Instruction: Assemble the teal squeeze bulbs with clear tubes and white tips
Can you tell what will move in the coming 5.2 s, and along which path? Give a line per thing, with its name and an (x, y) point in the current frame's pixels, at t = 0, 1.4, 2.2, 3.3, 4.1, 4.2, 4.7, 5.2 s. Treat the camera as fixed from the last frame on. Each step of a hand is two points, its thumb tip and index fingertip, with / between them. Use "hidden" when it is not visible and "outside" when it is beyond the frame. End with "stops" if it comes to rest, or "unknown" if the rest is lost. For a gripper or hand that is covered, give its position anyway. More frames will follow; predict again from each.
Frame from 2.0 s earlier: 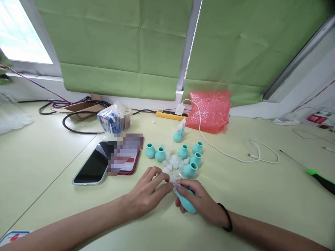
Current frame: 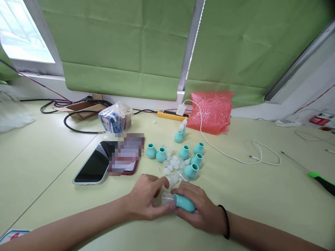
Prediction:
teal squeeze bulb: (185, 203) (192, 206) (209, 146) hidden (208, 148) stops
teal squeeze bulb: (179, 137) (179, 137) (179, 137) (179, 137) (162, 203) (160, 203) (160, 204) (158, 203)
teal squeeze bulb: hidden hidden hidden (180, 126) (163, 188) stops
clear plastic tube: (169, 200) (159, 163) hidden hidden hidden hidden hidden hidden
white pointed tip: (183, 126) (183, 126) (183, 126) (200, 131) (188, 204) (187, 203) (185, 208) (182, 203)
white pointed tip: hidden hidden hidden (202, 119) (186, 192) (185, 191) (185, 195) (185, 194)
left hand: (173, 201)/(168, 191) (161, 163)/(160, 159) (159, 171)/(161, 168) (159, 180)/(153, 161) (164, 204)/(171, 182) (164, 202)/(172, 182) (162, 206)/(174, 185) (161, 206)/(175, 184)
right hand: (174, 211)/(171, 197) (188, 217)/(181, 199) (212, 140)/(211, 140) (178, 132)/(182, 131) (183, 206)/(183, 189) (182, 205)/(181, 189) (182, 193)/(187, 205) (187, 184)/(191, 205)

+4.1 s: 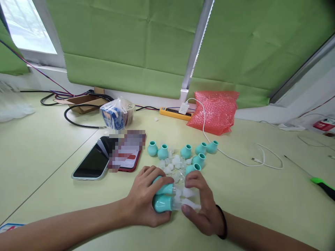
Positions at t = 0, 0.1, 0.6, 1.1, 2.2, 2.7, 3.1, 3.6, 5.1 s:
teal squeeze bulb: (163, 203) (161, 202) (161, 203) (159, 202) (162, 196) (163, 199) (163, 198) (162, 193) (164, 202)
teal squeeze bulb: (164, 187) (163, 186) (165, 189) (164, 188) (162, 180) (163, 183) (163, 183) (161, 179) (169, 180)
clear plastic tube: (177, 203) (175, 202) (176, 205) (172, 202) (176, 191) (176, 196) (176, 196) (174, 187) (153, 184)
clear plastic tube: (177, 190) (176, 190) (178, 193) (177, 191) hidden hidden hidden hidden (184, 184)
white pointed tip: (190, 205) (189, 203) (187, 209) (184, 203) (185, 189) (186, 196) (187, 198) (186, 199) hidden
left hand: (165, 203)/(173, 181) (165, 202)/(174, 182) (163, 206)/(177, 185) (162, 206)/(178, 184) (167, 197)/(176, 177) (167, 200)/(177, 179) (167, 200)/(177, 181) (166, 196)/(175, 177) (162, 198)/(163, 180)
right hand: (185, 207)/(186, 189) (184, 206)/(184, 189) (185, 194)/(189, 206) (190, 185)/(193, 206) (184, 193)/(186, 192) (181, 197)/(185, 198) (182, 197)/(184, 195) (185, 194)/(184, 188) (185, 189)/(181, 182)

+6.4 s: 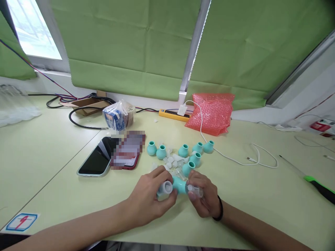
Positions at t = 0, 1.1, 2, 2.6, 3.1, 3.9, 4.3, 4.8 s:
teal squeeze bulb: (161, 195) hidden (178, 192) (180, 196) hidden hidden hidden hidden
teal squeeze bulb: (179, 185) (200, 205) (196, 188) (190, 179) (189, 180) (186, 180) (185, 179) (185, 177)
clear plastic tube: (166, 188) (185, 191) (183, 195) (183, 201) (182, 199) (181, 190) (181, 188) (179, 183)
clear plastic tube: (195, 190) (192, 181) (189, 184) (189, 192) (188, 189) (186, 181) (185, 179) (185, 177)
left hand: (173, 190)/(172, 190) (201, 191)/(193, 188) (195, 192)/(197, 185) (186, 193)/(193, 180) (186, 192)/(191, 182) (189, 184)/(190, 177) (190, 183)/(190, 178) (190, 181)/(187, 177)
right hand: (190, 193)/(186, 188) (199, 185)/(197, 182) (198, 193)/(195, 180) (198, 192)/(196, 187) (197, 185)/(194, 187) (197, 183)/(194, 185) (195, 181)/(190, 179) (197, 178)/(193, 180)

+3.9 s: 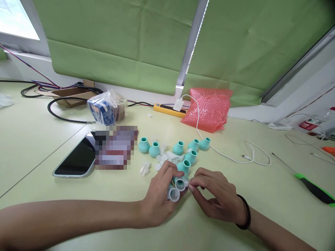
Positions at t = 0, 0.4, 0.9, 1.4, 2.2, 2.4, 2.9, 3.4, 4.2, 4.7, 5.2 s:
teal squeeze bulb: (180, 183) (179, 182) (179, 180) (181, 186) (185, 196) (186, 189) (186, 194) (189, 200) (187, 197) (187, 197) (182, 190)
clear plastic tube: (174, 195) (174, 192) (172, 187) (170, 181) (175, 192) (180, 198) (177, 195) (180, 202) (178, 196) (178, 195) (172, 185)
clear plastic tube: (181, 184) (180, 182) (180, 179) (175, 171) (187, 178) (194, 185) (199, 193) (198, 191) (173, 154) hidden hidden
left hand: (183, 187)/(185, 179) (185, 186)/(185, 180) (184, 184)/(182, 179) (182, 179)/(175, 178) (189, 190)/(188, 178) (192, 197)/(186, 182) (195, 205)/(192, 201) (191, 204)/(189, 204) (195, 209)/(192, 193) (195, 208)/(192, 192) (191, 198)/(185, 180)
right hand: (193, 186)/(189, 190) (191, 184)/(185, 183) (193, 181)/(188, 184) (197, 174)/(193, 177) (192, 167)/(189, 167) (186, 191)/(188, 188) (191, 190)/(192, 197) (186, 187)/(202, 199) (168, 156)/(175, 151) (173, 149)/(176, 149) (171, 170)/(180, 171)

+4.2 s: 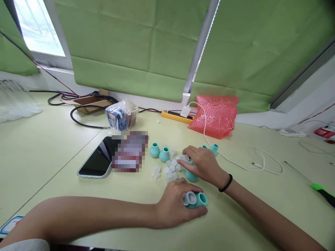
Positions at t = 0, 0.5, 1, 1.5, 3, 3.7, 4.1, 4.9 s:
teal squeeze bulb: (199, 200) (200, 200) (194, 193) (196, 210) (193, 202) stops
clear plastic tube: (190, 199) (191, 198) (185, 188) (189, 186) (178, 175) stops
left hand: (207, 212)/(204, 197) (207, 211)/(204, 196) (204, 201)/(197, 184) (204, 206)/(199, 196) (201, 193)/(194, 189) (197, 192)/(189, 189) (198, 194)/(190, 190) (200, 192)/(192, 189)
right hand: (179, 160)/(186, 156) (184, 154)/(186, 154) (185, 173)/(192, 175) (180, 187)/(189, 189) (191, 181)/(185, 181) (193, 183)/(189, 185) (195, 184)/(190, 187) (188, 181)/(187, 185)

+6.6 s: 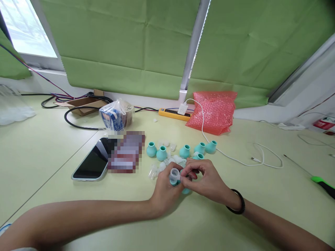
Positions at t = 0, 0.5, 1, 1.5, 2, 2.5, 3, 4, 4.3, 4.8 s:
teal squeeze bulb: (174, 182) (173, 181) (174, 181) (176, 186) (176, 186) hidden hidden (185, 206) (184, 195) (181, 186)
teal squeeze bulb: (186, 189) (184, 184) (185, 184) (188, 187) (188, 191) hidden hidden (194, 207) (193, 195) (190, 185)
clear plastic tube: (175, 175) (175, 175) (175, 175) (177, 178) (179, 179) (187, 186) (187, 188) (192, 160) (183, 155) hidden
left hand: (189, 179)/(187, 177) (185, 179)/(182, 175) (185, 178)/(181, 175) (197, 190)/(190, 182) (195, 189)/(189, 184) (195, 198)/(192, 196) (191, 195)/(190, 197) (195, 215)/(195, 207) (199, 203)/(198, 196) (195, 189)/(192, 184)
right hand: (184, 178)/(182, 182) (187, 180)/(185, 186) (189, 181)/(188, 186) (189, 155)/(188, 158) (181, 169)/(183, 169) (179, 184)/(189, 190) (180, 185)/(190, 193) (188, 157)/(202, 168) (181, 157)/(183, 152) (183, 158)/(179, 157)

